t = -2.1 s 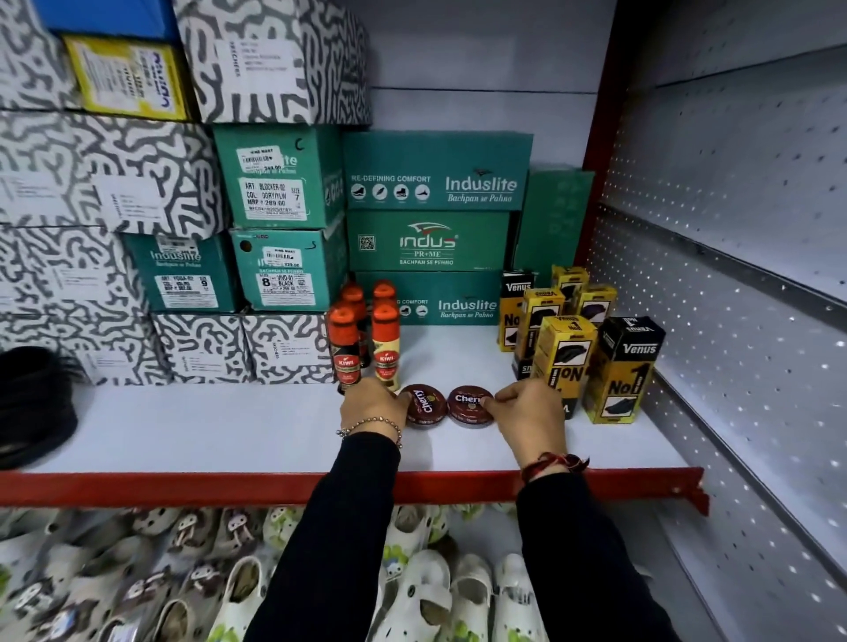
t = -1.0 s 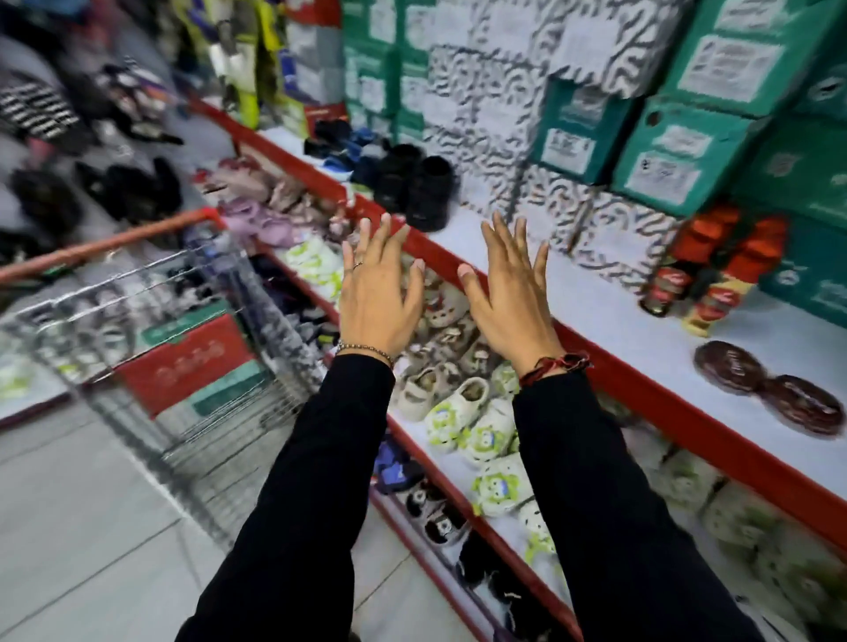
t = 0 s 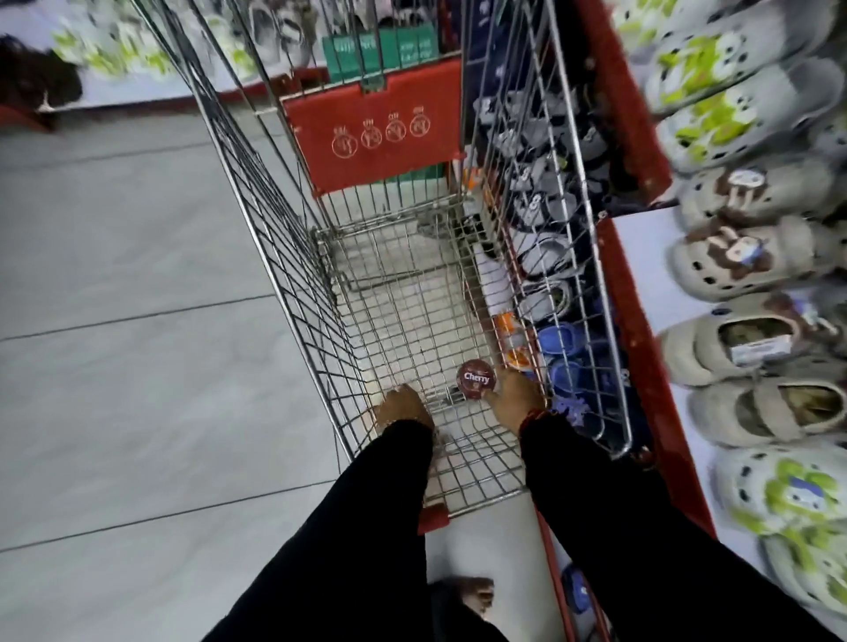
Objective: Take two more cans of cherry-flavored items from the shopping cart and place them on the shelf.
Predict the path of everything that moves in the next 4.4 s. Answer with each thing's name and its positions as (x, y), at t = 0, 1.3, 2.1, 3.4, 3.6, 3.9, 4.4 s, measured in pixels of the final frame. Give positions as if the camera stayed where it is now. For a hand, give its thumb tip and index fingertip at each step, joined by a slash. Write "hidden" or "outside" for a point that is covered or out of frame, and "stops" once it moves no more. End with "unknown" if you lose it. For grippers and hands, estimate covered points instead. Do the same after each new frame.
round maroon Cherry polish tin: (476, 379) (521, 333) hidden hidden hidden hidden hidden
left hand: (422, 411)/(403, 396) (428, 340)/(436, 347) unknown
right hand: (485, 389)/(497, 384) (539, 351)/(539, 340) unknown

